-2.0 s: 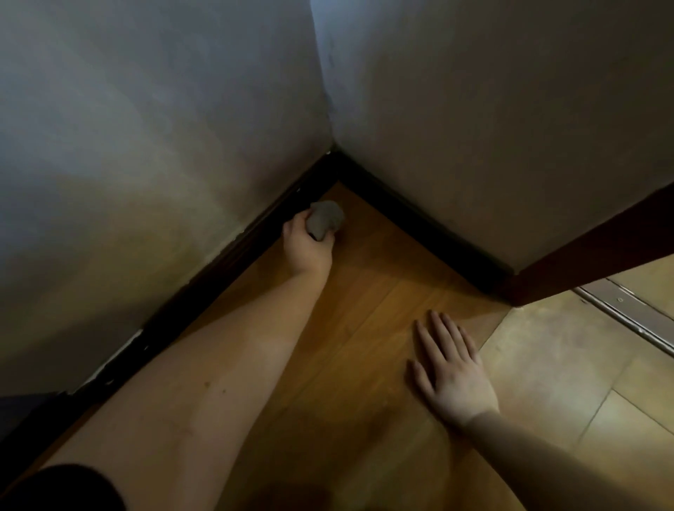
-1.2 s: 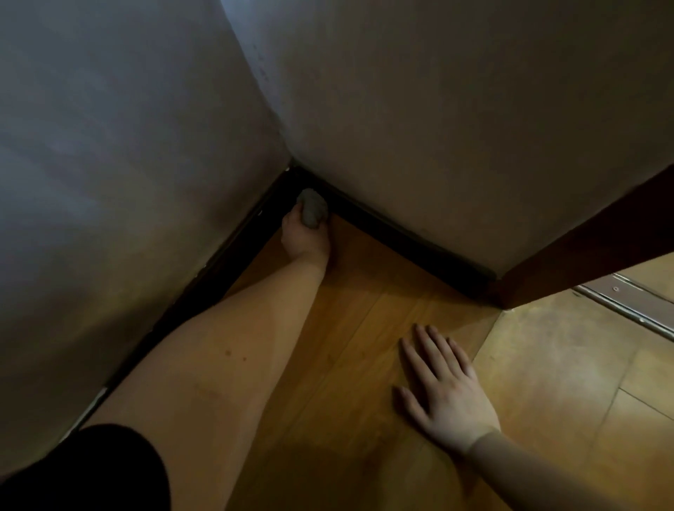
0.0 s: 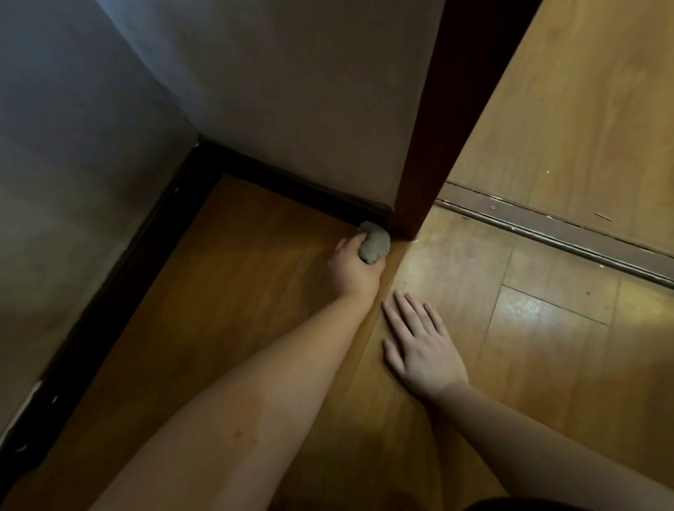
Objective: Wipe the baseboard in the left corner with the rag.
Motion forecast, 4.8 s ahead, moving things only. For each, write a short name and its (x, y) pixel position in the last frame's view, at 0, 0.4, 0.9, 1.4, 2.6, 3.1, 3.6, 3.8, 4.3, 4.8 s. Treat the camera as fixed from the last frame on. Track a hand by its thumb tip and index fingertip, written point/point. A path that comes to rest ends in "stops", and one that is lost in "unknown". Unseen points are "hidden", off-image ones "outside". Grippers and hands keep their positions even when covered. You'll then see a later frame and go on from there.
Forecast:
gray knitted rag: (373, 241) (339, 237) (235, 183) (217, 167) (380, 246) (210, 167) (205, 145) (236, 161) (328, 201) (399, 253)
left hand: (381, 253)/(364, 235) (344, 251)/(329, 228) (246, 191)/(224, 171) (231, 176)/(206, 162) (382, 260)/(374, 236) (224, 181)/(196, 162) (218, 157)/(197, 138) (251, 172)/(226, 155) (342, 217)/(325, 198) (400, 271)/(397, 241)

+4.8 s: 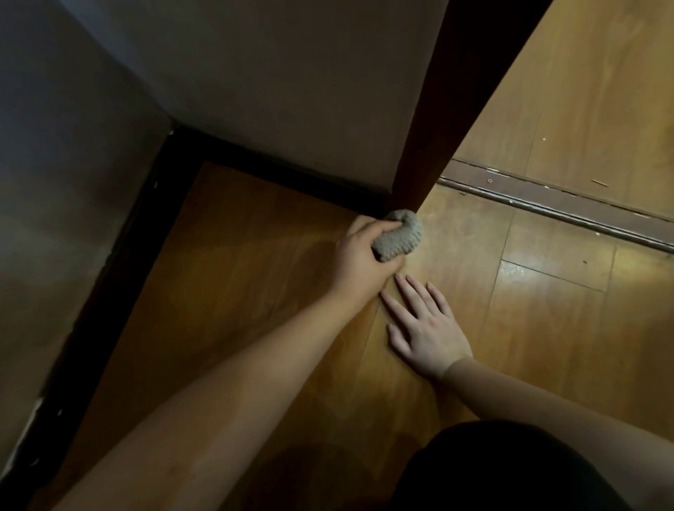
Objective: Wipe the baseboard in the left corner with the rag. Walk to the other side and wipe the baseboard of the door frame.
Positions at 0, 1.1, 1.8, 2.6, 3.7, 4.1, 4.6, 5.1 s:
gray knitted rag: (398, 237) (292, 318) (254, 412) outside hidden hidden hidden hidden
left hand: (400, 256)/(396, 225) (298, 339)/(294, 301) (273, 436)/(254, 387) outside unknown
right hand: (389, 322)/(386, 288) (380, 330)/(386, 285) (352, 341)/(362, 301) outside unknown

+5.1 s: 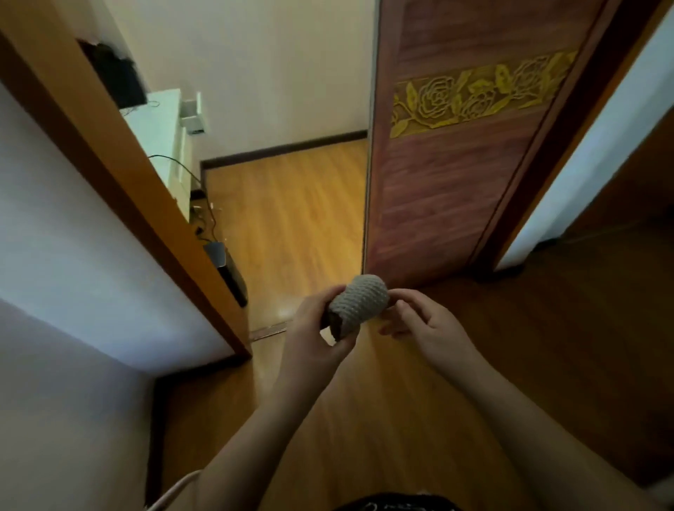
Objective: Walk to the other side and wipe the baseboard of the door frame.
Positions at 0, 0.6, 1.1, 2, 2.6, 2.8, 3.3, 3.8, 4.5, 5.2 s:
gray knitted rag: (358, 302) (512, 279) (484, 227) (620, 231) (669, 218) (665, 194) (665, 158) outside outside (652, 171)
left hand: (359, 331)/(347, 285) (493, 265)/(497, 264) (473, 221)/(480, 191) (619, 212)/(614, 220) (652, 212)/outside (642, 192)/(666, 172) (646, 157)/(665, 147) outside outside (638, 166)/(627, 169)
right hand: (396, 303)/(383, 292) (539, 254)/(530, 261) (510, 198)/(484, 218) (648, 218)/(622, 226) outside/(672, 212) (673, 190)/(671, 187) outside/(669, 157) outside outside (650, 168)/(650, 170)

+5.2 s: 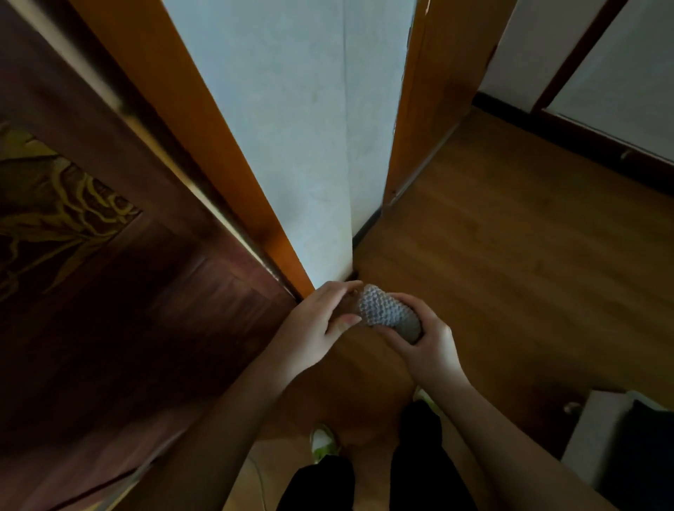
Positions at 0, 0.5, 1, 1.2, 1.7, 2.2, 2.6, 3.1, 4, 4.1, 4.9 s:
gray knitted rag: (388, 312) (402, 287) (371, 308) (367, 307) (348, 307) (337, 311) (338, 309) (369, 267) (331, 315) (332, 314) (351, 289)
left hand: (361, 312)/(357, 285) (357, 306)/(350, 291) (348, 335)/(344, 315) (346, 340)/(341, 317) (346, 351)/(339, 324) (340, 354)/(334, 330) stops
right hand: (378, 327)/(388, 293) (397, 298)/(405, 275) (369, 315)/(373, 300) (364, 314)/(367, 301) (347, 313)/(349, 302) (336, 317)/(338, 305) (338, 314)/(340, 304) (367, 272)/(373, 265) (332, 319)/(329, 308) (333, 318)/(331, 307) (352, 294)/(350, 283)

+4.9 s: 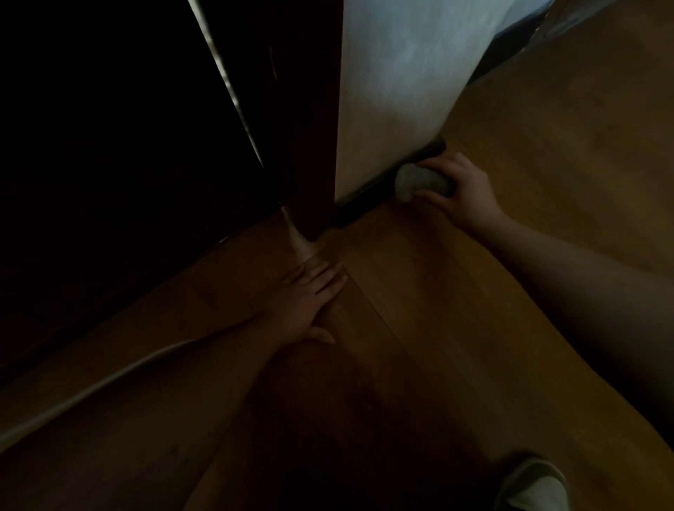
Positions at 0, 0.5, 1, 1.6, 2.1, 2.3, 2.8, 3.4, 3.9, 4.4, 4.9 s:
gray knitted rag: (420, 182) (443, 166) (360, 209) (450, 150) (485, 172) (517, 173) outside outside (555, 57) (543, 41) (513, 63)
left hand: (338, 336)/(345, 269) (339, 336)/(346, 269) (338, 322)/(345, 269) (337, 322)/(347, 266) (365, 282)/(374, 248) (392, 263)/(401, 227) (513, 218)/(525, 172) (514, 149)/(534, 95) (501, 145)/(506, 89) (489, 161)/(491, 116) (477, 234)/(477, 173)
right hand: (418, 194)/(422, 166) (436, 178)/(451, 156) (357, 223)/(363, 193) (443, 158)/(455, 140) (473, 181)/(492, 162) (504, 184)/(528, 156) outside (664, 9)/outside (549, 65)/(573, 44) (542, 53)/(561, 32) (510, 75)/(526, 57)

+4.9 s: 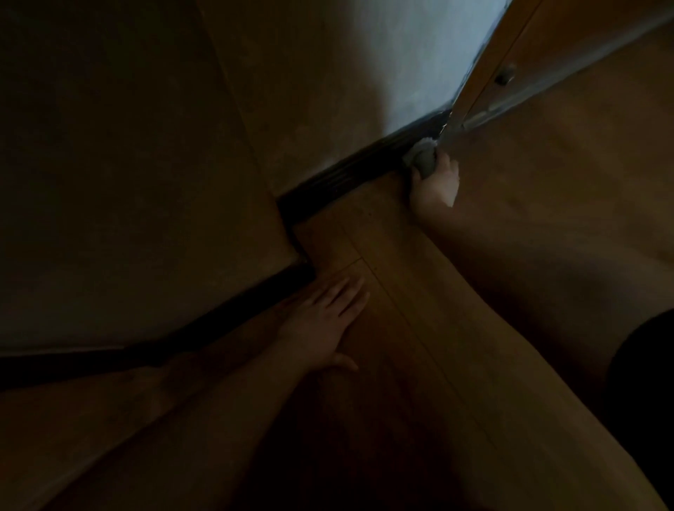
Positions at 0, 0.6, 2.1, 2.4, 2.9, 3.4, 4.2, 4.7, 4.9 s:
gray knitted rag: (422, 157) (337, 208) (432, 140) (349, 192) (314, 219) (406, 164) (432, 129) (342, 177) (315, 203)
left hand: (360, 363)/(367, 286) (361, 356)/(363, 292) (316, 367)/(325, 306) (316, 368)/(325, 306) (314, 366)/(323, 307) (315, 368)/(325, 306) (316, 365)/(327, 306) (314, 362)/(324, 305) (305, 367)/(313, 311)
right hand: (417, 170)/(438, 151) (336, 226)/(345, 198) (424, 150)/(446, 123) (344, 207)/(358, 178) (306, 237)/(305, 205) (401, 179)/(410, 149) (428, 143)/(436, 116) (345, 190)/(345, 160) (310, 217)/(305, 192)

